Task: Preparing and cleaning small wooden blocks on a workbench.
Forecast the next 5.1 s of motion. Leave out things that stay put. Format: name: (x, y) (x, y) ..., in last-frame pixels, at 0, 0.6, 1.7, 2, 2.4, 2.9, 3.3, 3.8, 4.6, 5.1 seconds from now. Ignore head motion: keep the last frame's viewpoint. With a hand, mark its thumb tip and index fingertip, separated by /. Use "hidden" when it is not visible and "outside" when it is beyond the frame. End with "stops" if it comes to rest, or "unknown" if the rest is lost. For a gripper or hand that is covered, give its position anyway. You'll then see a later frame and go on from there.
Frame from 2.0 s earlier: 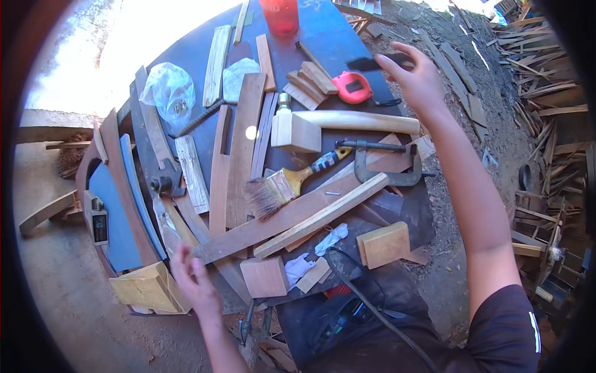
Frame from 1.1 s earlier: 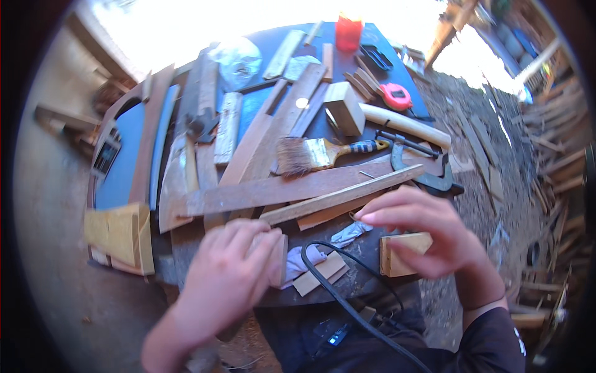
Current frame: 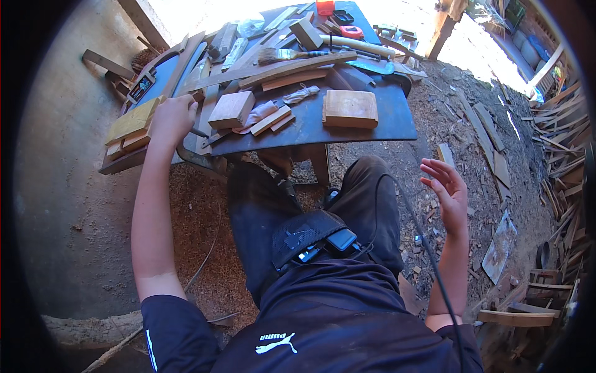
left hand: (196, 103)/(190, 105) (198, 101)/(196, 108) (192, 109)/(183, 129) (191, 109)/(181, 129) (190, 110)/(179, 130) (175, 118)/(179, 128) (176, 112)/(179, 126) (174, 111)/(174, 118) (174, 110)/(176, 110) (200, 104)/(193, 119)
right hand: (434, 178)/(431, 161) (400, 102)/(392, 95) (397, 106)/(390, 102) (395, 104)/(388, 100) (393, 104)/(386, 101) (390, 105)/(383, 103) (391, 106)/(384, 104) (391, 106)/(384, 103) (385, 107)/(381, 98) (363, 129)/(365, 96)

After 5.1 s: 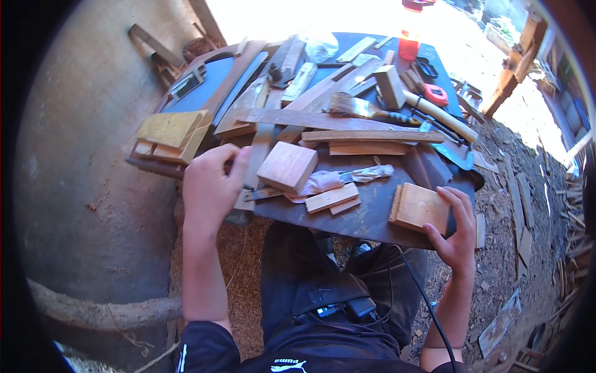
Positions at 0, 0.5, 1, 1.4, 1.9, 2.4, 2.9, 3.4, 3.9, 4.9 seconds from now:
C-clamp screw with handle: (240, 183) (234, 182) (230, 182) (229, 183) (228, 184) (222, 180) (225, 181) (226, 179) (225, 180) (230, 183)
left hand: (248, 150)/(237, 162) (245, 152)/(225, 175) (237, 162)/(219, 178) (237, 163)/(222, 178) (241, 162)/(231, 173) (238, 159)/(229, 165) (223, 147)/(224, 157) (208, 139)/(219, 141) (214, 141)/(221, 148) (219, 143)/(216, 145)

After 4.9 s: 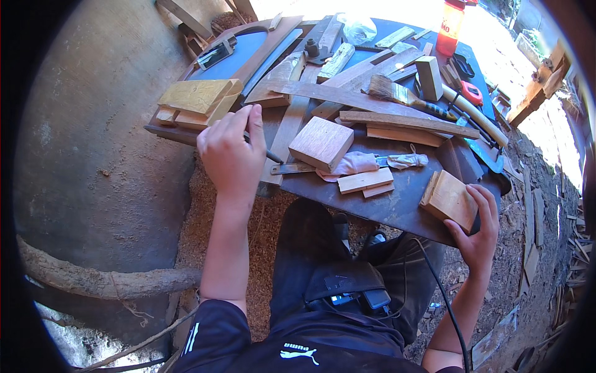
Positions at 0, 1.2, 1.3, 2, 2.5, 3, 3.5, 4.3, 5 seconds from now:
thick curved wooden block with tenon: (450, 200) (450, 200) (450, 200) (456, 201) (461, 197) (474, 202) (472, 200) stops
small flat pale wood piece: (365, 180) (365, 180) (365, 180) (365, 180) (365, 180) (365, 180) (365, 180) (382, 268) (399, 207)
C-clamp screw with handle: (264, 152) (267, 153) (267, 154) (268, 153) (269, 154) (262, 151) (252, 145) stops
left hand: (259, 109)/(254, 111) (272, 114)/(255, 130) (272, 113)/(255, 128) (272, 110)/(256, 126) (275, 112)/(260, 128) (266, 112)/(248, 129) (351, 200)/(347, 180) (355, 257)/(348, 254) (382, 219)/(379, 197)
right hand: (447, 221)/(470, 188) (447, 220)/(469, 187) (447, 220)/(469, 187) (452, 219)/(475, 189) (458, 216)/(479, 189) (466, 214)/(492, 189) (467, 212)/(494, 183) (471, 212)/(489, 188) (475, 210)/(499, 182)

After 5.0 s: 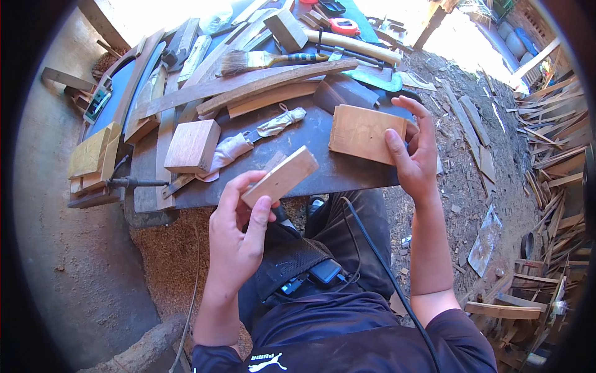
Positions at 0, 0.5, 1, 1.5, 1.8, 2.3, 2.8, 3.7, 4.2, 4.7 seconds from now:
small flat pale wood piece: (280, 177) (295, 181) (185, 95) (182, 96) (188, 110) stops
long curved wooden strip with nails: (277, 81) (277, 81) (277, 81) (277, 81) (285, 88) (278, 110) (318, 126) (332, 128) stops
small steel nail: hidden hidden hidden hidden hidden hidden (297, 70) (300, 74) (311, 110) (327, 152)
left hand: (269, 198)/(260, 175) (278, 198)/(270, 183) (184, 117)/(173, 114) (221, 116)/(214, 99) (221, 114)/(215, 99) (254, 152)/(235, 138) (311, 214)/(306, 182) (292, 82)/(293, 70) (295, 111)/(300, 103) (312, 157)/(319, 146)
right hand: (382, 140)/(401, 100) (369, 158)/(373, 113) (367, 156)/(373, 113) (365, 155)/(372, 112) stops

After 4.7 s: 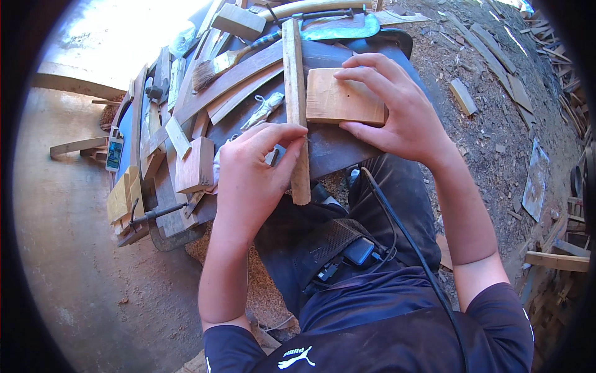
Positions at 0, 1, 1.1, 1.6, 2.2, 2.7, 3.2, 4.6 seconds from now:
long curved wooden strip with nails: (295, 107) (295, 107) (295, 107) (295, 107) (295, 107) (295, 107) (305, 122) (306, 115)
small steel nail: (306, 133) (306, 142) (305, 143) hidden hidden hidden (307, 144) (288, 131)
left hand: (298, 142)/(302, 128) (290, 149)/(293, 141) (289, 150)/(290, 142) (231, 153)/(232, 142) (275, 131)/(269, 123) (297, 143)/(298, 134) (302, 150)/(301, 137) (291, 139)/(284, 125)
right hand: (352, 120)/(346, 77) (346, 118)/(342, 76) (341, 118)/(336, 60) (311, 122)/(316, 73) (313, 118)/(316, 74) (340, 149)/(331, 126) (334, 189)/(319, 166) (340, 157)/(348, 115)

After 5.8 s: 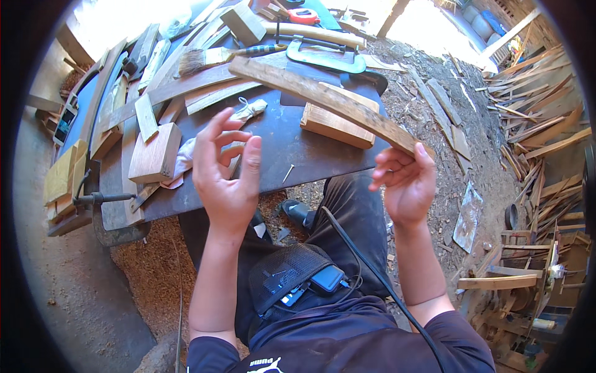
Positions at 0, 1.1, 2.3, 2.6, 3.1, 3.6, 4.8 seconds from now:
long curved wooden strip with nails: (331, 99) (317, 189) (321, 169) (324, 167) (318, 167) (317, 173) (315, 195)
left hand: (256, 139)/(234, 112) (243, 219)/(230, 202) (225, 223)/(230, 213) (225, 223)/(233, 209) (223, 223)/(233, 207) (230, 220)/(236, 205) (261, 241)/(249, 218)
right hand: (423, 146)/(391, 148) (387, 180)/(375, 172) (391, 192)/(380, 177) (393, 195)/(383, 175) (398, 190)/(380, 176) (376, 197)/(375, 176) (381, 196)/(370, 179)

